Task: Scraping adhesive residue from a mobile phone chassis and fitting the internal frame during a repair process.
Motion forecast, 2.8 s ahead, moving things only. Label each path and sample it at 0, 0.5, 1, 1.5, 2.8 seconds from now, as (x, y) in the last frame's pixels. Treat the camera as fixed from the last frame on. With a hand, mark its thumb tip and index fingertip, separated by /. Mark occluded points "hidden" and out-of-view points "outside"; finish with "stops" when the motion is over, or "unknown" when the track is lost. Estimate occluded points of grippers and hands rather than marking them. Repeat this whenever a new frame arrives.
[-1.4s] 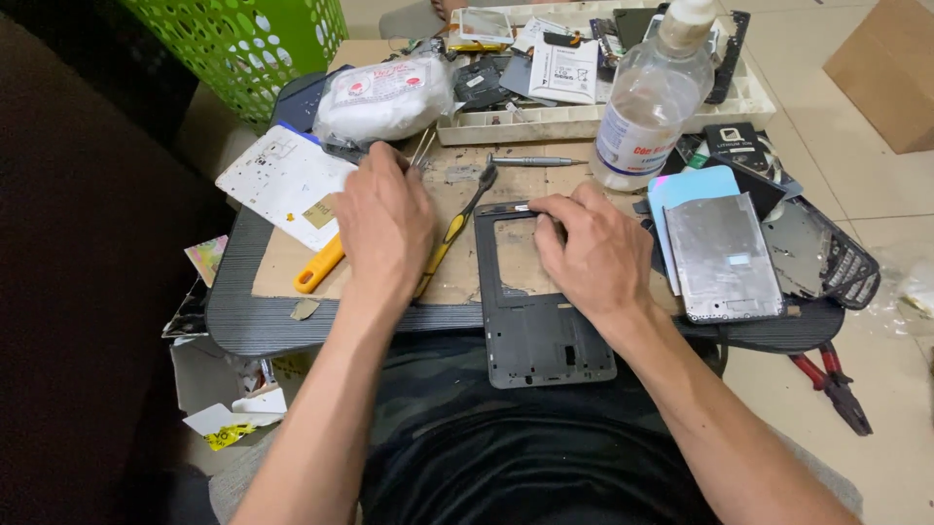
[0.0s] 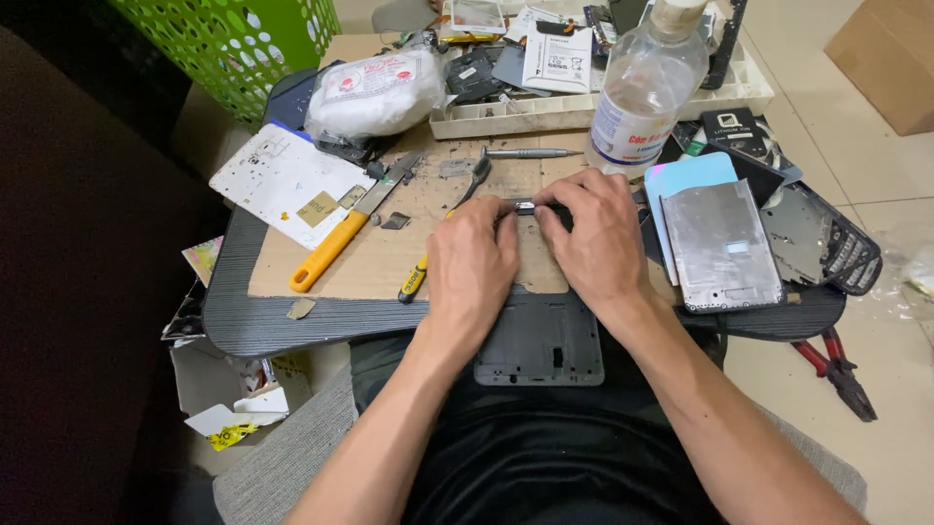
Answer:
right hand: (542, 207)/(536, 204) (541, 206)/(533, 200) (541, 207)/(536, 202) (541, 208)/(533, 201) (551, 207)/(557, 186)

